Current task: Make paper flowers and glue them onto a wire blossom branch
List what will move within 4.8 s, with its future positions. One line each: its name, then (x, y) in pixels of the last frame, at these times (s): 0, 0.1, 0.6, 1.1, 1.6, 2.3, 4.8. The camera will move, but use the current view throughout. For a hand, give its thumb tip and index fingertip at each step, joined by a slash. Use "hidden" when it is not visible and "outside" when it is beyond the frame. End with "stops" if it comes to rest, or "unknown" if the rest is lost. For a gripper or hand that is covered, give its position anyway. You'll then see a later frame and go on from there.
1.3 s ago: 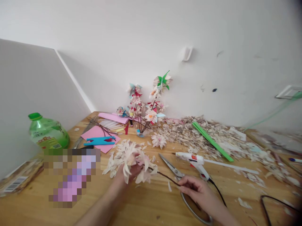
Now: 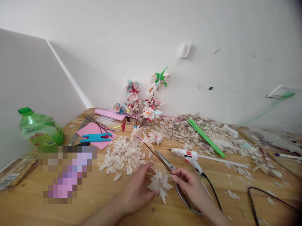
brown wire branch with pale blossoms: (157, 156) (157, 155) (162, 160) (159, 166) (164, 173) stops
pale paper flower with pink center: (160, 184) (160, 184) (155, 190) (128, 154) (129, 152) (148, 156) (149, 154)
silver scissors: (175, 172) (175, 172) (175, 172) (175, 172) (176, 172) (178, 162) hidden
left hand: (154, 193)/(155, 164) (156, 193)/(157, 164) (153, 187)/(151, 164) (125, 152)/(127, 144) (127, 150)/(125, 142) (149, 152)/(141, 139) (147, 151)/(136, 139)
right hand: (173, 175)/(172, 177) (172, 175)/(171, 176) (174, 178)/(174, 179) (171, 181)/(169, 181) (189, 189)/(184, 177) (181, 178)/(183, 162) unknown

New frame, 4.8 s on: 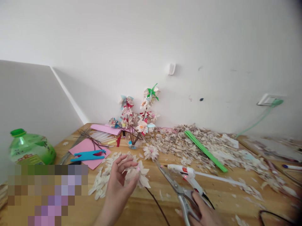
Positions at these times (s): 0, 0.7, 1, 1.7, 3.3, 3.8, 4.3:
brown wire branch with pale blossoms: (150, 192) (150, 192) (150, 192) (150, 192) (143, 189) (142, 184) (148, 188)
pale paper flower with pink center: (139, 174) (135, 174) (137, 177) (139, 178) (126, 179) (128, 180) (133, 186)
white hot glue gun: (186, 173) (186, 173) (186, 173) (186, 173) (186, 173) (189, 180) (175, 201)
left hand: (137, 171)/(126, 157) (137, 173)/(126, 157) (140, 175)/(130, 159) (140, 180)/(134, 160) (125, 166)/(130, 161) (127, 166)/(132, 164) (132, 171)/(137, 166)

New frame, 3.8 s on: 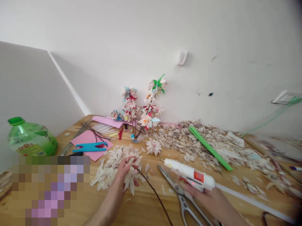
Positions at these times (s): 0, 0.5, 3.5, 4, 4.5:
brown wire branch with pale blossoms: (147, 182) (154, 185) (157, 189) stops
pale paper flower with pink center: (131, 175) (137, 181) stops
white hot glue gun: (196, 178) (180, 200) hidden (182, 202) (184, 197)
left hand: (130, 161)/(135, 158) (136, 166)/(140, 161) (134, 167)/(142, 165) (136, 168)/(142, 165) (133, 165)/(142, 164)
right hand: (183, 184)/(179, 178) (175, 208)/(172, 193) unknown

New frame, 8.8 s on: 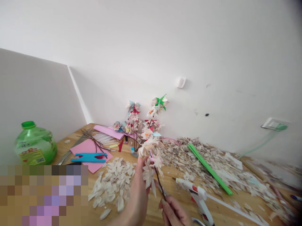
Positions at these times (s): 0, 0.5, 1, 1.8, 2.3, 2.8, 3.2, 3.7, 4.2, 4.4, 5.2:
brown wire branch with pale blossoms: (159, 181) (160, 183) (160, 181) (162, 188) (164, 187) (168, 188) (169, 187) (171, 185) stops
pale paper flower with pink center: (149, 172) (149, 174) (149, 174) (150, 176) (153, 169) (156, 169) (157, 167) (158, 165) stops
left hand: (143, 158)/(152, 158) (142, 159)/(150, 156) (144, 159)/(153, 162) (146, 159)/(155, 161) (150, 157)/(157, 157) (151, 161)/(157, 159) (154, 170)/(158, 159) (155, 168)/(156, 159) (155, 166)/(158, 159) (157, 167)/(158, 159) (157, 169)/(156, 158)

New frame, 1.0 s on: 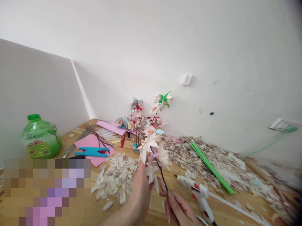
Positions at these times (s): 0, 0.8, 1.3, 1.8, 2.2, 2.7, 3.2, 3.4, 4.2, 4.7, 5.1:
brown wire branch with pale blossoms: (163, 177) (165, 184) (167, 183) (171, 184) (172, 184) (173, 181) (173, 182) (173, 182) (173, 182) (174, 185) (174, 185)
pale paper flower with pink center: (152, 169) (153, 171) (157, 165) (160, 165) (160, 163) (161, 161) (160, 161) (161, 161) (162, 160) stops
left hand: (147, 155)/(156, 158) (149, 155)/(158, 157) (153, 153)/(161, 154) (154, 158)/(160, 155) (157, 166)/(161, 156) (158, 165)/(160, 156) (158, 162)/(161, 156) (160, 164)/(161, 155) (160, 165)/(159, 155) (161, 165)/(160, 152) (162, 165)/(158, 154)
right hand: (168, 194)/(158, 196) (166, 196)/(157, 197) (166, 196)/(157, 195) (170, 197)/(162, 198) (171, 195)/(165, 201) (172, 193)/(164, 195) (172, 193)/(164, 194) (173, 193)/(165, 195) (174, 195)/(165, 196) (173, 194)/(169, 211) (173, 194)/(172, 218)

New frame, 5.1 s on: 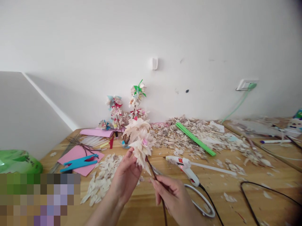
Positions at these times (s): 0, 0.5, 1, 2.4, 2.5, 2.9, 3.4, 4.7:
brown wire branch with pale blossoms: (152, 171) (152, 171) (153, 171) (154, 172) (154, 172) (154, 175) (156, 177) (151, 183)
pale paper flower with pink center: (140, 151) (141, 154) (141, 153) (141, 156) (141, 156) (141, 157) (142, 156) (141, 159)
left hand: (137, 157)/(135, 147) (137, 157)/(133, 147) (139, 156)/(137, 147) (138, 158)/(138, 152) (138, 158)/(138, 152) (138, 159)/(139, 153) (141, 160)/(141, 156) (140, 162)/(142, 158)
right hand: (152, 179)/(156, 199) (151, 181)/(151, 193) (152, 179)/(156, 200) (154, 179)/(160, 201) (154, 179)/(159, 200) (154, 179)/(157, 196) (154, 183)/(153, 189) (178, 172)/(180, 172)

